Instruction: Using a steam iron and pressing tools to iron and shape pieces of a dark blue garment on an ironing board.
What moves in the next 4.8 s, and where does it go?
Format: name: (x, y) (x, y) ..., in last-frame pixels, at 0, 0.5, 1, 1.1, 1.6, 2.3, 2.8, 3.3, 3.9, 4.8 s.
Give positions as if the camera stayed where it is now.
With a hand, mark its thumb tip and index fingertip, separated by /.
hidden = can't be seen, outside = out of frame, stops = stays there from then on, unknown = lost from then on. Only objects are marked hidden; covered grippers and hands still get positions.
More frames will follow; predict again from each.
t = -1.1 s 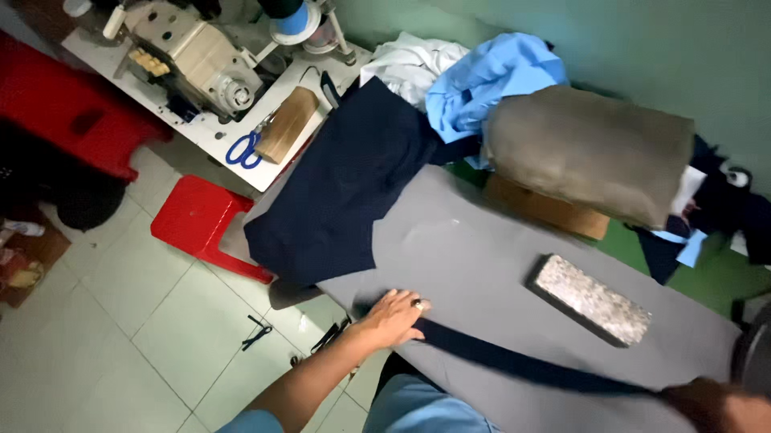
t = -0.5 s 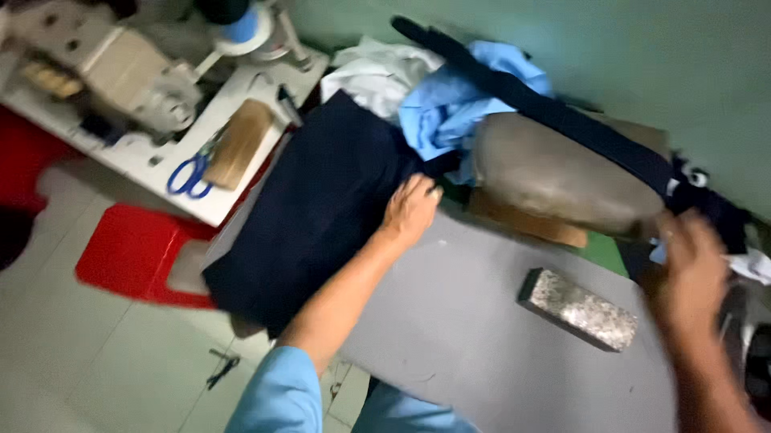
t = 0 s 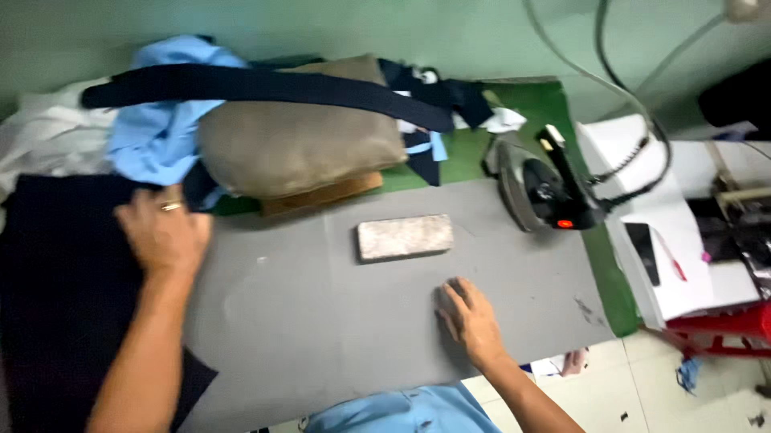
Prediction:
dark blue strip with white interfacing: hidden (131, 250) (323, 312) (339, 331) (335, 327) (410, 343) (324, 314) (342, 348) (330, 345) (346, 354)
left hand: (196, 214)/(181, 191) (70, 217)/(55, 203) (180, 314)/(176, 293) (187, 340)/(176, 338) (336, 356)/(327, 358) (480, 328)/(467, 334) (211, 272)/(150, 292) (233, 352)/(185, 356) (413, 327)/(409, 306) (418, 342)/(418, 330)
right hand: (444, 313)/(447, 287) (433, 316)/(439, 278) (472, 339)/(454, 300) (489, 320)/(478, 293) (472, 311)/(477, 285) (538, 325)/(551, 281) (475, 355)/(459, 337) (471, 325)/(464, 308) (472, 318)/(465, 301) (478, 335)/(467, 320)

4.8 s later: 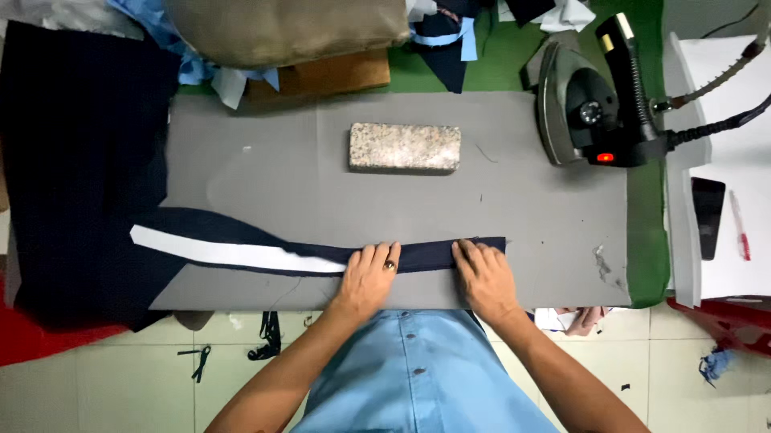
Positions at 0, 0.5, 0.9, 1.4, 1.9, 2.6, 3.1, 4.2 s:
dark blue strip with white interfacing: (317, 257) (322, 262) (325, 265) (321, 264) (323, 267) (305, 264) (309, 265) (271, 278)
black steam iron: (595, 106) (595, 106) (595, 106) (595, 106) (587, 146) (436, 249) (381, 265) (358, 268)
left hand: (395, 260)/(398, 248) (386, 290)/(396, 267) (395, 274)/(387, 266) (414, 279)/(432, 260) (406, 286)/(416, 265) (319, 270)/(325, 247) (286, 266)/(286, 251) (292, 287)/(286, 282)
right hand: (463, 265)/(455, 248) (419, 299)/(422, 257) (418, 302)/(420, 260) (507, 208)/(511, 199) (574, 103)/(599, 121) (404, 286)/(432, 256) (343, 299)/(373, 271) (315, 273)/(356, 248)

